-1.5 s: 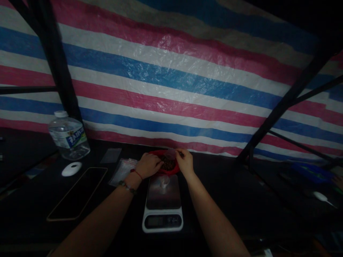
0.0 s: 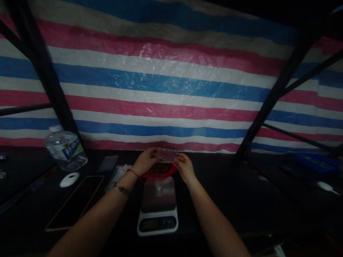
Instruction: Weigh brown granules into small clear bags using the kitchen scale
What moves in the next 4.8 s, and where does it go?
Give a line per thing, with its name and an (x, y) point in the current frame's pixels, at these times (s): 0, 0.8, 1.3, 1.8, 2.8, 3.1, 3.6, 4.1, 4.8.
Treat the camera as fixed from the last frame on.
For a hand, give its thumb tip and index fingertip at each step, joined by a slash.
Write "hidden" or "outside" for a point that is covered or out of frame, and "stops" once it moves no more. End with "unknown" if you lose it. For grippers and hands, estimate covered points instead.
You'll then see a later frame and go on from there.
small clear zip bag: (167, 155) (129, 172) (126, 173) (122, 174) stops
left hand: (161, 158)/(161, 152) (130, 169)/(139, 165) (146, 167)/(146, 168) (151, 177)/(149, 179) (150, 166)/(155, 165) (148, 163)/(152, 162) (145, 165)/(150, 163) (148, 167)/(153, 165) (148, 171)/(155, 160)
right hand: (175, 160)/(177, 155) (178, 160)/(178, 156) (178, 163)/(175, 156) (178, 163)/(175, 159) (173, 161)/(170, 160) (188, 158)/(185, 155) (188, 159)/(185, 156) (182, 161)/(179, 158) (176, 165)/(173, 161)

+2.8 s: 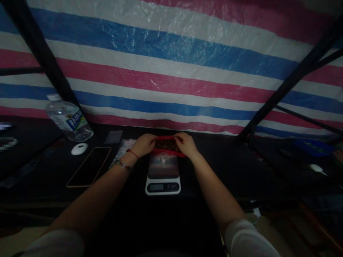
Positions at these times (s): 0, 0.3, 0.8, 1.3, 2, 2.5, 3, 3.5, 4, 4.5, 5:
left hand: (155, 141)/(159, 140) (152, 138)/(156, 138) (150, 140)/(154, 138) (152, 142)/(157, 140) (153, 145)/(159, 136) (151, 144)/(157, 130) (157, 145)/(163, 145) (160, 149)/(163, 151) (163, 149)/(161, 153) (161, 145)/(161, 148) (157, 140)/(157, 142)
right hand: (178, 138)/(174, 137) (191, 136)/(188, 134) (191, 137)/(188, 134) (186, 138)/(182, 136) (179, 142)/(176, 138) (178, 143)/(177, 131) (174, 142)/(171, 144) (168, 145)/(168, 149) (167, 147)/(166, 151) (171, 143)/(168, 142) (164, 157)/(160, 150)

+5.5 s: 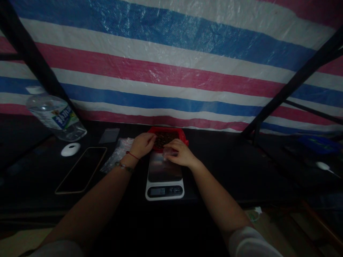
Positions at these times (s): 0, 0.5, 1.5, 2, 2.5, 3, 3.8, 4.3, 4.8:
small clear measuring cup: (168, 153) (183, 138) (171, 139) stops
left hand: (155, 138)/(156, 139) (155, 137)/(156, 139) (166, 144)/(162, 138) (163, 143)/(166, 139) (164, 139)/(168, 134) stops
right hand: (166, 156)/(163, 148) (179, 139)/(181, 131) (177, 139)/(172, 135) (171, 143)/(166, 136) (169, 142)/(166, 136) (168, 142)/(166, 135) (168, 141)/(166, 132) (169, 140)/(169, 130) (168, 141)/(168, 129)

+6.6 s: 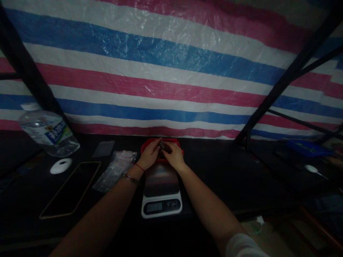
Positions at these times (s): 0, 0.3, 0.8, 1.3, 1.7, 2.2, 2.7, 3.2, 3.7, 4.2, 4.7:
small clear measuring cup: (165, 147) (165, 147) (166, 148) (165, 149) (159, 152) (164, 150) (162, 150) stops
left hand: (159, 147)/(162, 139) (161, 149)/(162, 137) (162, 150)/(162, 135) (158, 146)/(157, 141) (154, 144)/(151, 138) (160, 149)/(159, 143) (162, 154)/(164, 147) (162, 153)/(164, 146) (162, 153)/(162, 143) stops
right hand: (163, 150)/(162, 143) (164, 151)/(163, 142) (164, 151)/(163, 143) (167, 149)/(162, 144) (157, 157)/(154, 153) (165, 149)/(162, 147) (165, 148)/(162, 146) (163, 150)/(158, 148) (164, 149)/(159, 147) (168, 147)/(164, 145) (168, 147)/(165, 145)

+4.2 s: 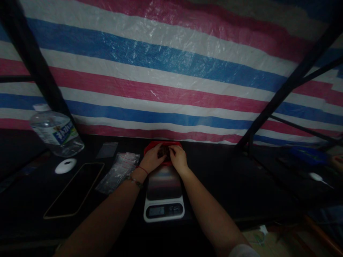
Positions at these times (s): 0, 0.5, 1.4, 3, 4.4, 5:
small clear zip bag: (126, 160) (126, 160) (126, 160) (126, 160) (128, 163) (172, 150)
small clear measuring cup: (163, 151) (163, 153) (168, 169) (169, 173) stops
left hand: (164, 156)/(164, 145) (164, 155)/(164, 146) (170, 175)/(179, 164) (160, 159)/(159, 157) (128, 171)/(123, 159) (175, 158)/(179, 140)
right hand: (171, 150)/(167, 148) (171, 150)/(168, 148) (184, 149)/(180, 148) (174, 160)/(173, 157) (179, 155)/(173, 151) (177, 152)/(172, 150)

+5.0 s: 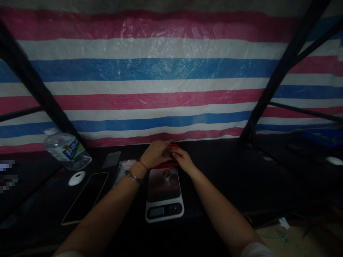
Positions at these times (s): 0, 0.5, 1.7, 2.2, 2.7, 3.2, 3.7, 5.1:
small clear zip bag: (167, 152) (166, 152) (162, 157) (155, 157) (155, 159) (159, 163) (156, 159) (148, 156)
small clear measuring cup: (167, 175) (167, 175) (167, 175) (167, 175) (170, 160) (167, 159) (169, 155) (167, 158)
left hand: (172, 159)/(174, 142) (158, 152)/(157, 144) (163, 163)/(166, 149) (161, 163)/(159, 151) (162, 164)/(160, 156) (167, 168)/(165, 157) (163, 162)/(160, 153) (152, 156)/(150, 154)
right hand: (173, 153)/(168, 152) (173, 154)/(170, 152) (166, 161)/(163, 154) (166, 164)/(164, 159) (168, 166)/(164, 156) (165, 165)/(163, 156) (167, 161)/(166, 150) (168, 163)/(163, 160)

